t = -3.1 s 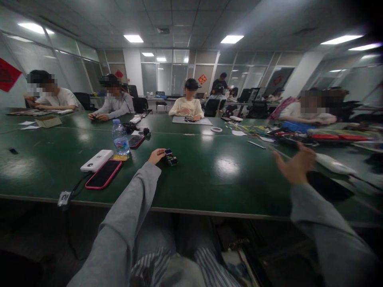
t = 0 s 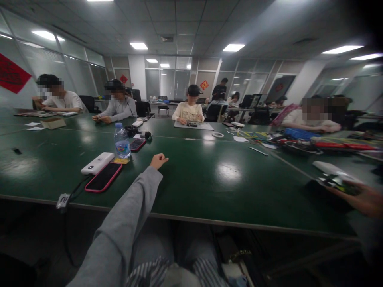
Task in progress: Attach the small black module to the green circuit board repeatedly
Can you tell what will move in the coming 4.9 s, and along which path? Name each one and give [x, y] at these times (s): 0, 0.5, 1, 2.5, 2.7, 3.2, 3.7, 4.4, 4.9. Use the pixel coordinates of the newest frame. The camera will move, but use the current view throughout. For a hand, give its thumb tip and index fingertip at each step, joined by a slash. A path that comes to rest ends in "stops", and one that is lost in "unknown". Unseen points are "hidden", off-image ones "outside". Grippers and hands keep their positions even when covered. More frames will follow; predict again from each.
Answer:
green circuit board with small display: hidden hidden [249, 166] [175, 162] [175, 162] [177, 157] [176, 158] [178, 159] [179, 157]
black plastic module cover: [326, 197] [277, 185] [251, 180] [175, 165] [175, 165] [177, 161] stops
left hand: [169, 158]/[161, 160] [169, 159]/[161, 161] [169, 158]/[162, 160] [174, 160]/[172, 157] [173, 159]/[172, 155] [172, 155]/[170, 152] stops

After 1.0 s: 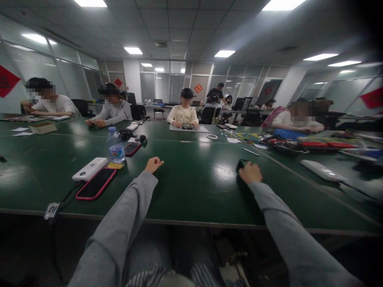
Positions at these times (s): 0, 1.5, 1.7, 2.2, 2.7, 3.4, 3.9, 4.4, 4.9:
green circuit board with small display: [241, 167] [170, 165] [169, 165] [172, 160] stops
black plastic module cover: [244, 180] [169, 169] [169, 168] [171, 164] stops
left hand: [164, 161]/[157, 164] [168, 163]/[167, 161] [167, 162]/[166, 158] stops
right hand: [242, 168]/[248, 165] [172, 168]/[174, 162] [174, 167]/[173, 162] [177, 164]/[177, 159] [176, 164]/[177, 160] [174, 166]/[174, 160] [176, 162]/[174, 160] [174, 165]/[175, 159] [173, 167]/[173, 160]

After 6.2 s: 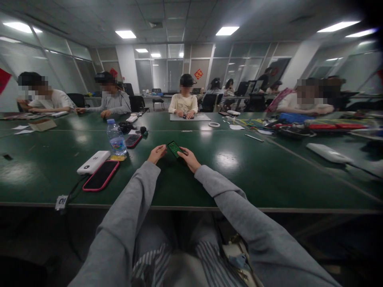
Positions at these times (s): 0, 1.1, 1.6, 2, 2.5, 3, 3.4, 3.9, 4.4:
green circuit board with small display: [175, 149] hidden [167, 154] [166, 152] [165, 150] [166, 147] [162, 149] [168, 148] [171, 148]
black plastic module cover: [174, 152] [172, 147] [180, 149] [182, 150] [185, 152] stops
right hand: [178, 153]/[179, 147] [172, 152]/[176, 143] [181, 150]/[184, 142] [181, 148]/[183, 142] [172, 148]/[167, 150] [168, 152]/[171, 143] [167, 153]/[170, 145] [169, 153]/[170, 147] [172, 151]/[174, 145]

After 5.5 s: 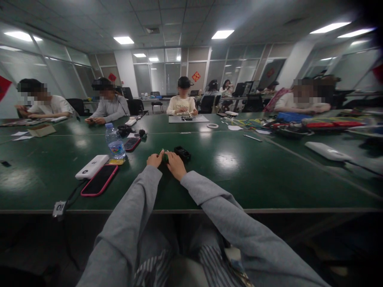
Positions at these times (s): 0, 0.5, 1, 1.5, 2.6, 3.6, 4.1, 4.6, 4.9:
black plastic module cover: [183, 153] [183, 153] [179, 149] stops
left hand: [163, 150]/[162, 155] [162, 154]/[160, 158] [161, 152]/[161, 153] [164, 152]/[165, 154] [164, 151]/[165, 150] stops
right hand: [169, 162]/[165, 153] [170, 156]/[167, 151] [181, 152]/[184, 149] [186, 147]/[181, 149] [181, 146]/[181, 146] [185, 147]/[184, 149] [186, 147]/[184, 149] [182, 147]/[181, 146] [185, 147]/[184, 149]

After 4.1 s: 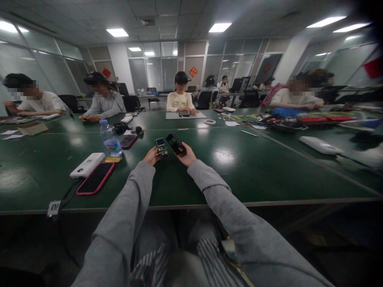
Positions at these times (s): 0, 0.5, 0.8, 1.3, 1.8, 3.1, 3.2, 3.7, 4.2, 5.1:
black plastic module cover: [176, 145] [173, 144] [175, 144] [176, 145] [176, 144] [167, 147] [167, 147] [167, 148] [166, 146] [171, 148]
right hand: [183, 143]/[181, 145] [179, 144]/[178, 142] [182, 143]/[181, 146] [183, 143]/[181, 145] [181, 142]/[181, 144] [169, 151]/[172, 143] [168, 153]/[171, 143] [167, 154]/[169, 143] [167, 152]/[169, 141] [173, 144]/[173, 145]

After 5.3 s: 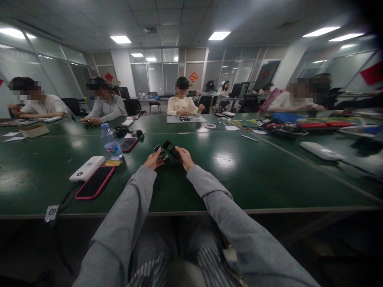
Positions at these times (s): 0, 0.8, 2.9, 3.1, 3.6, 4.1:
green circuit board with small display: [162, 153] [161, 154] [159, 158] [165, 153] [174, 152] [169, 157]
black plastic module cover: [172, 151] [174, 153] [326, 181] stops
right hand: [177, 147]/[176, 149] [181, 149]/[182, 155] [160, 162]/[154, 149] [166, 160]/[166, 144] [177, 148]/[175, 147] [171, 149]/[167, 154]

